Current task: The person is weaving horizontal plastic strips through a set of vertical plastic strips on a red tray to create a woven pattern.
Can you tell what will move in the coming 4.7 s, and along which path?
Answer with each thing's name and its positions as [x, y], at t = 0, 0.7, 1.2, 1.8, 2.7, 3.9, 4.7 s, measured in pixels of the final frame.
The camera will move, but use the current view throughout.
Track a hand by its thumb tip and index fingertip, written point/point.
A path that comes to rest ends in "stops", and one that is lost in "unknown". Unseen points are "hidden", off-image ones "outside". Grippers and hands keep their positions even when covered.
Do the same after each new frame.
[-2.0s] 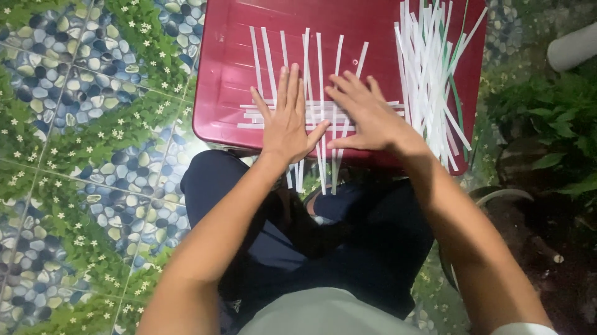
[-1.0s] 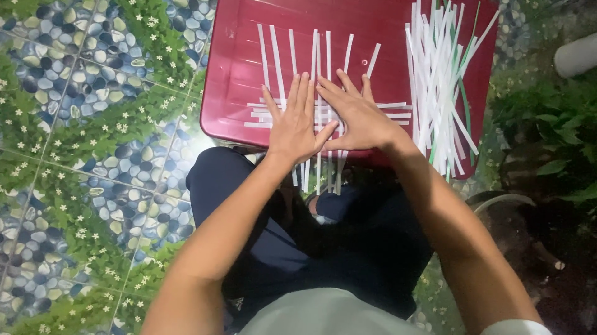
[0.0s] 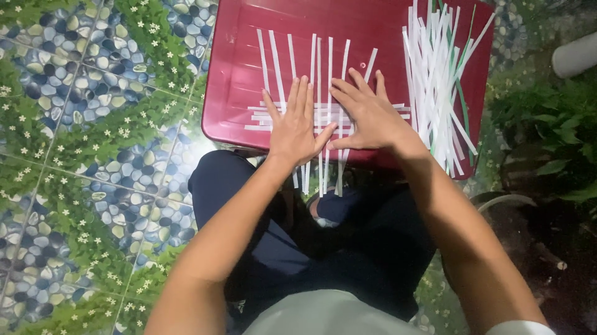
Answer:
left hand: [336, 124]/[311, 84] [334, 121]/[312, 84] [224, 46]/[199, 7] [258, 89]/[247, 59] stops
right hand: [331, 150]/[331, 90] [336, 147]/[342, 87] [295, 153]/[287, 89] [263, 149]/[256, 86] [274, 148]/[266, 84] [283, 147]/[279, 87] [298, 137]/[291, 88]

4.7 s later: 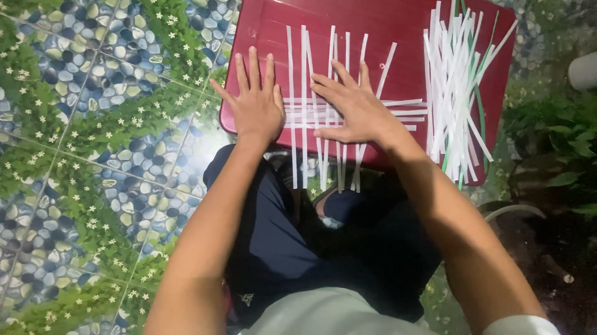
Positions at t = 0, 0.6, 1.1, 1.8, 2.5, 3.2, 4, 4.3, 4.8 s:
right hand: [314, 134]/[310, 84] [314, 137]/[315, 80] [321, 137]/[326, 78] [331, 133]/[338, 82] [340, 139]/[342, 84] [343, 139]/[345, 82] [361, 137]/[374, 82] [365, 142]/[377, 83] [368, 145]/[373, 83]

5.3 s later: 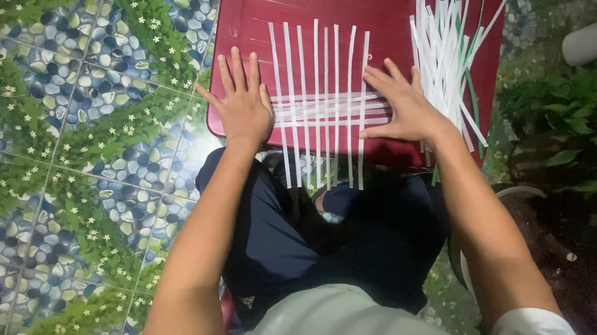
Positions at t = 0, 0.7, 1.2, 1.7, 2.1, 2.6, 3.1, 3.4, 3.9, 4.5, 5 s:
woven lattice of white plastic strips: [322, 109] [322, 108] [321, 108] [320, 109] [319, 108] [318, 109] [319, 111] [317, 114] [316, 120] [316, 132] [316, 134]
left hand: [263, 84]/[252, 52] [261, 84]/[251, 51] [262, 84]/[252, 51] [260, 84]/[251, 51] [261, 85]/[251, 55] [273, 153]/[276, 92] [270, 156]/[271, 92] [269, 153]/[267, 98] [268, 153]/[266, 112] [259, 147]/[266, 122] [258, 148]/[267, 123]
right hand: [360, 137]/[362, 72] [365, 136]/[362, 100] [353, 131]/[349, 90] [352, 125]/[349, 102] [352, 125]/[349, 102] [354, 123]/[349, 102] [326, 134]/[323, 88] [316, 138]/[310, 97] [315, 144]/[311, 105] [311, 154]/[308, 122] [312, 153]/[309, 126]

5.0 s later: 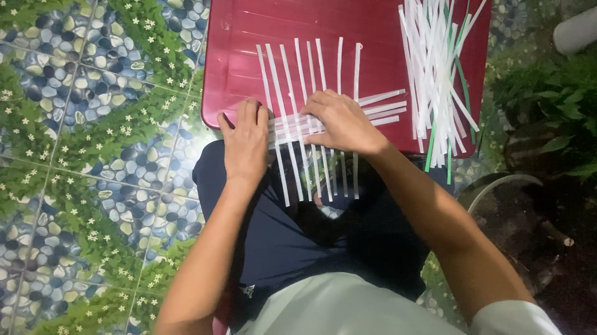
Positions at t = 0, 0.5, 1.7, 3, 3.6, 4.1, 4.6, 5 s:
woven lattice of white plastic strips: [312, 125] [313, 124] [315, 115] [329, 106] stops
left hand: [255, 140]/[263, 114] [255, 136]/[264, 112] [253, 145]/[260, 103] [245, 167]/[218, 146] stops
right hand: [308, 143]/[304, 116] [326, 139]/[320, 112] [330, 126]/[326, 105] [439, 153]/[443, 139] [360, 108]/[376, 74] [362, 109]/[374, 79] [437, 86]/[457, 68] [441, 84]/[447, 81]

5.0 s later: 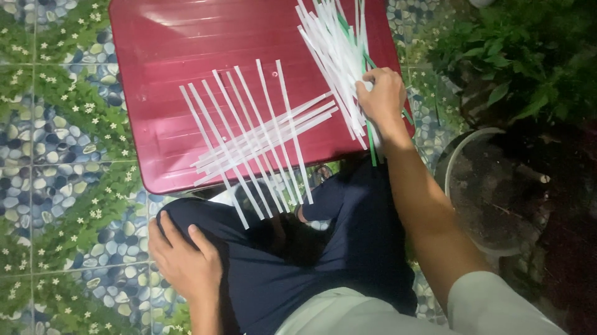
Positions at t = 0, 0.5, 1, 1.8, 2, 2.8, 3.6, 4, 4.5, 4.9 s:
single white plastic strip: [369, 84] [385, 68] [361, 97] [369, 105] [365, 100] [362, 100] [327, 94] [322, 95] [331, 98] [325, 94]
left hand: [190, 227]/[162, 215] [184, 231]/[160, 217] [240, 139]/[220, 114] [252, 118]/[270, 90] [267, 116]/[273, 107] [276, 112]/[275, 102] [275, 102]/[262, 93] [278, 102]/[271, 108] [277, 109]/[270, 115] [270, 108]/[268, 116]
right hand: [360, 82]/[365, 78] [388, 70]/[384, 69] [380, 96]/[369, 94] [386, 105]/[382, 108] [381, 106]/[378, 102] [379, 105]/[370, 100] [338, 93]/[332, 93] [335, 99]/[327, 95] [346, 104]/[337, 99] [335, 94]/[327, 93]

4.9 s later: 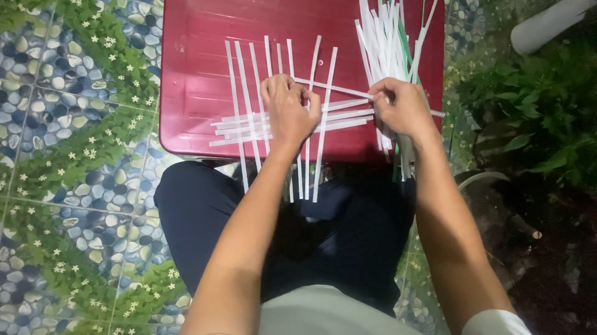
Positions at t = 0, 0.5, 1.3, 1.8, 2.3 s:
woven lattice of white plastic strips: [282, 124] [281, 126] [278, 126] [276, 125] [268, 127]
single white plastic strip: [368, 96] [355, 96] [362, 99] [351, 98] [351, 91]
left hand: [307, 95]/[303, 102] [284, 75]/[271, 61] [277, 87]/[277, 87] [275, 86]/[273, 82] [276, 91]/[274, 89]
right hand: [377, 99]/[370, 96] [363, 94]/[353, 96] [369, 101]/[362, 99] [358, 100]/[352, 97] [360, 94]/[354, 91]

